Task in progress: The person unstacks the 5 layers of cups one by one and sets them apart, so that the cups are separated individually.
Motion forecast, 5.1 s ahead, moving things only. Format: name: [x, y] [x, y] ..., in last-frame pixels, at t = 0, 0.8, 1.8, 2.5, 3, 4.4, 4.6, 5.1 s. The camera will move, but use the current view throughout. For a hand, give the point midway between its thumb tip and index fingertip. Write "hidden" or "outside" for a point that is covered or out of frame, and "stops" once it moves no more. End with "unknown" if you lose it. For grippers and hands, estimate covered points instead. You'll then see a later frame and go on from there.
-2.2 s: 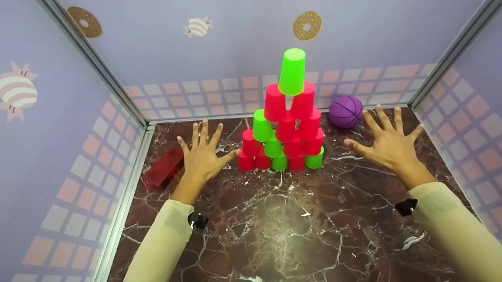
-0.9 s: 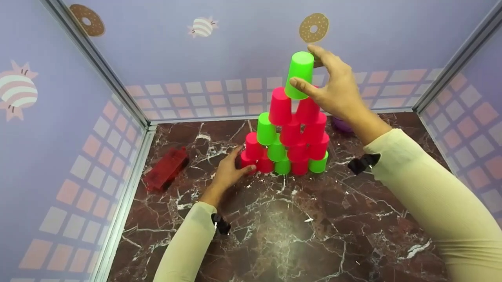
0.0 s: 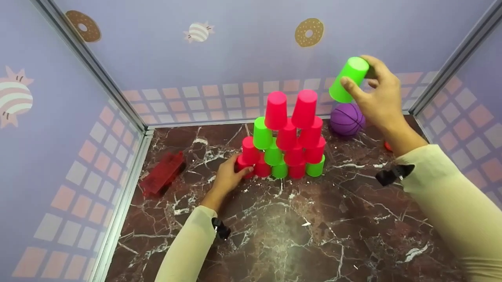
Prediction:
green plastic cup: [349, 79] [356, 150] [353, 155] stops
pink-red plastic cup: [304, 109] [304, 109] [304, 109] [304, 109] [304, 109] [369, 121] [377, 130] [378, 150]
right hand: [345, 67] [356, 142] [353, 148] [350, 142] [319, 100] [367, 112] [375, 122] [378, 142]

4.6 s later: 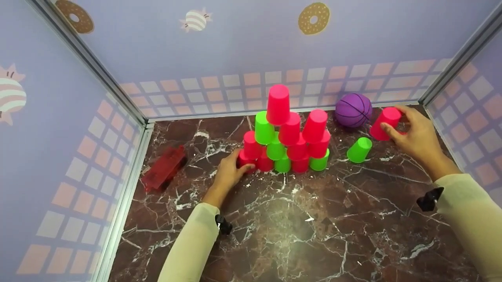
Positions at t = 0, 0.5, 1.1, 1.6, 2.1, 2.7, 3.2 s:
pink-red plastic cup: [385, 124] [385, 144] [378, 147] [376, 150] [376, 150] hidden hidden
pink-red plastic cup: [278, 105] [278, 105] [278, 105] [278, 105] [278, 105] [279, 104] [291, 97]
right hand: [383, 114] [385, 136] [379, 139] [379, 134] [344, 99] [276, 94] [288, 87]

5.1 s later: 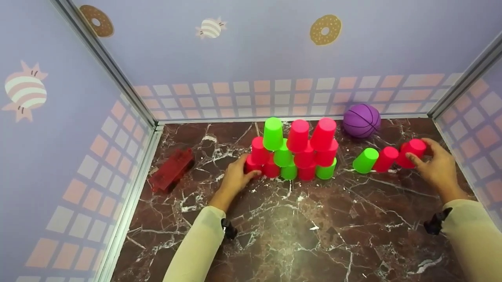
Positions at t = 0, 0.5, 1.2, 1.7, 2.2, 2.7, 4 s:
pink-red plastic cup: [323, 135] [323, 135] [323, 135] [323, 135] [323, 134] [331, 132] [368, 176]
right hand: [411, 144] [407, 152] [409, 134] [353, 122] [321, 124] [330, 123] [368, 166]

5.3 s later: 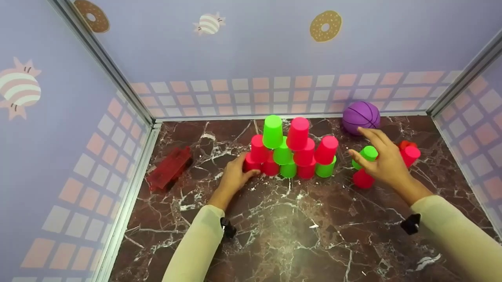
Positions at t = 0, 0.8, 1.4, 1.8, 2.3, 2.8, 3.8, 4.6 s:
pink-red plastic cup: [298, 134] [298, 134] [298, 133] [315, 129] [350, 133] [385, 147] [389, 173] [389, 172]
right hand: [351, 138] [304, 122] [297, 123] [315, 120] [350, 124] [384, 137] [388, 166] [389, 167]

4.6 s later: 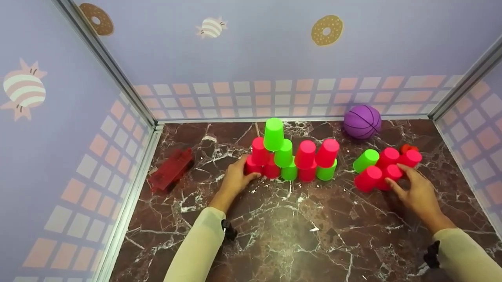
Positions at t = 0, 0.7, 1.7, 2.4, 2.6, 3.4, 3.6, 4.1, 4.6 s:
green plastic cup: [274, 135] [274, 135] [274, 135] [274, 135] [274, 135] [312, 128] [328, 128] [364, 134] [394, 147]
right hand: [390, 171] [389, 167] [326, 128] [269, 124] [267, 124] [308, 118] [326, 117] [362, 124] [391, 136]

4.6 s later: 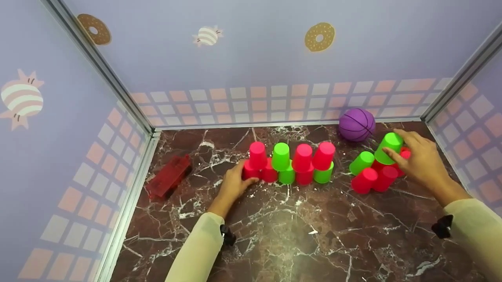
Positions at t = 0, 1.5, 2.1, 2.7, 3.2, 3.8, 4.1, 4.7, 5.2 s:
green plastic cup: [388, 148] [404, 178] stops
pink-red plastic cup: [324, 156] [324, 156] [324, 156] [324, 156] [322, 156] [332, 158] [344, 170] [357, 193] [365, 202]
right hand: [385, 138] [402, 169] [401, 158] [339, 139] [318, 145] [329, 149] [341, 160] [355, 185] [364, 193]

